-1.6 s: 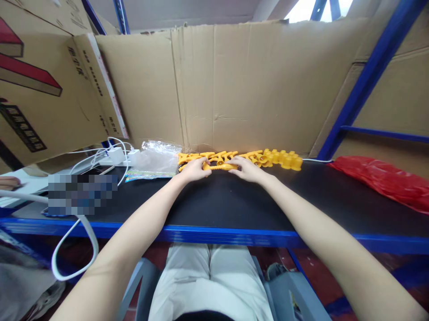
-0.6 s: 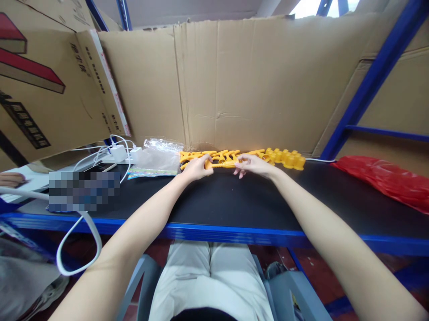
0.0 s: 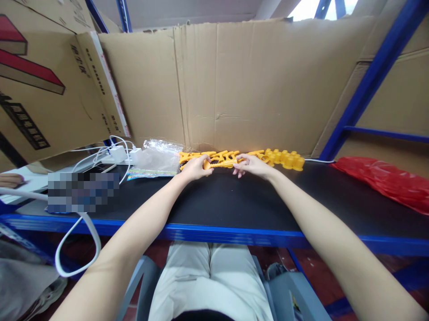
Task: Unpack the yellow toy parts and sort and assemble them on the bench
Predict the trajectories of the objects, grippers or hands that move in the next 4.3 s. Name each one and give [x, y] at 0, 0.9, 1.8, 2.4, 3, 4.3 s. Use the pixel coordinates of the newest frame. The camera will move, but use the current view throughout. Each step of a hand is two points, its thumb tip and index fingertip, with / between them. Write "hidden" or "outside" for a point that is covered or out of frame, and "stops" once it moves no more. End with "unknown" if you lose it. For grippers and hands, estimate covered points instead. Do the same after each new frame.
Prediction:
yellow cone-shaped toy socket: [229, 164] [229, 164] [247, 156] hidden hidden hidden
left hand: [212, 170]/[210, 163] [214, 171]/[211, 163] [214, 170]/[215, 164] [198, 170]/[202, 166] [198, 170]/[203, 166] unknown
right hand: [233, 166]/[233, 162] [231, 161]/[233, 166] [249, 160]/[247, 154] [256, 154]/[259, 143] [280, 163]/[276, 156] [233, 178]/[235, 173]

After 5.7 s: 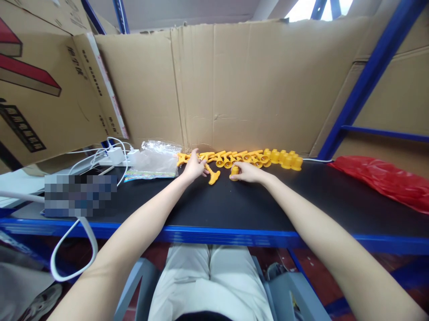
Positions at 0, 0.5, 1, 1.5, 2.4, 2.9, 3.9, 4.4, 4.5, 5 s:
yellow T-shaped toy handle: [213, 176] [213, 179] hidden hidden [209, 175] [209, 175] [207, 167] stops
yellow cone-shaped toy socket: [235, 170] [232, 171] [222, 170] [227, 171] [237, 171] [235, 170] [226, 167] stops
small metal spring: hidden hidden [216, 164] [219, 169] [222, 170] [223, 172] hidden hidden hidden hidden
left hand: [206, 160]/[199, 148] [211, 161]/[210, 153] [213, 161]/[216, 152] [216, 172]/[215, 170] [211, 176]/[206, 175] [211, 177]/[207, 175] [208, 171]/[207, 166] stops
right hand: [231, 178]/[234, 174] [229, 179]/[232, 174] [220, 173]/[219, 168] [224, 176]/[226, 174] [240, 176]/[239, 171] [236, 175]/[235, 170] [230, 165]/[229, 164] [230, 164]/[231, 165] stops

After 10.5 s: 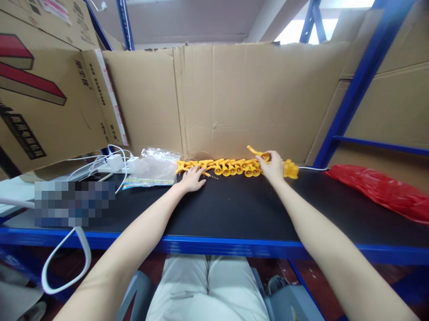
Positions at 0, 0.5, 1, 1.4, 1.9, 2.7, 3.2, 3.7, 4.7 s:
yellow cone-shaped toy socket: [265, 157] [254, 165] hidden hidden hidden hidden hidden hidden hidden
yellow cone-shaped toy socket: hidden hidden hidden hidden [277, 180] [236, 175] [231, 176] [230, 175] [229, 173]
left hand: [205, 180]/[205, 169] [206, 183]/[206, 171] [206, 182]/[206, 171] [206, 183]/[206, 171] [206, 182]/[206, 172] [200, 176]/[199, 170] [197, 175]/[199, 171] [200, 169]/[200, 169] [209, 174]/[211, 168]
right hand: [259, 156]/[264, 154] [251, 165]/[254, 161] [252, 163]/[254, 157] [282, 171]/[283, 163] [272, 168]/[273, 167] [230, 181]/[236, 178] [234, 180]/[233, 175] [232, 180]/[230, 174] [231, 177]/[227, 171]

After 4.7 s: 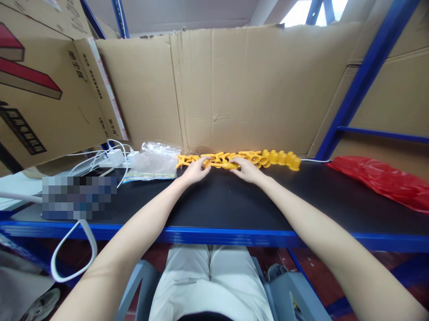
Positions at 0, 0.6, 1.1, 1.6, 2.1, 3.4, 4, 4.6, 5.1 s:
yellow T-shaped toy handle: [208, 163] [206, 165] [207, 165] [208, 164] [208, 165] [208, 165] [210, 165] [211, 164] [231, 138]
yellow cone-shaped toy socket: [230, 166] [224, 165] [225, 165] [227, 163] [225, 164] [226, 164] [227, 164] [229, 163] [248, 144]
right hand: [231, 170]/[228, 164] [229, 166]/[230, 164] [229, 168]/[233, 165] [230, 158]/[232, 168] [229, 165]/[228, 163] [229, 162]/[230, 168] [230, 159]/[232, 167] [231, 157]/[231, 165] [243, 148]/[252, 144]

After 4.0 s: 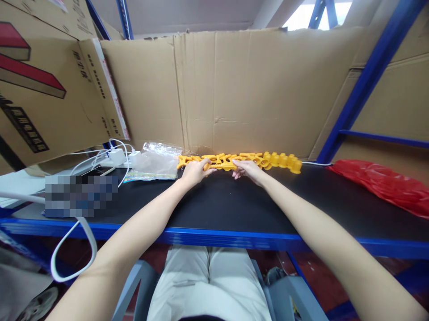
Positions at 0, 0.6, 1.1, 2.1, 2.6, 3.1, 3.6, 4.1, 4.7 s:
yellow T-shaped toy handle: [210, 166] [212, 166] [233, 140] hidden hidden hidden hidden hidden hidden
yellow cone-shaped toy socket: [228, 166] [230, 165] [249, 146] hidden hidden hidden hidden hidden hidden
yellow cone-shaped toy socket: hidden hidden hidden hidden hidden [281, 175] [263, 178] [249, 166] [236, 167]
left hand: [215, 170]/[209, 164] [215, 169]/[210, 163] [210, 169]/[211, 160] [205, 174]/[206, 164] [203, 174]/[206, 167] [190, 173]/[193, 164] [191, 166]/[192, 163] [197, 159]/[202, 158] [210, 169]/[210, 169]
right hand: [231, 160]/[233, 169] [233, 158]/[232, 167] [244, 149]/[253, 146] [261, 152]/[269, 137] [289, 172]/[295, 160] [275, 164]/[279, 161] [255, 177]/[262, 177] [250, 172]/[248, 168] [235, 173]/[233, 168]

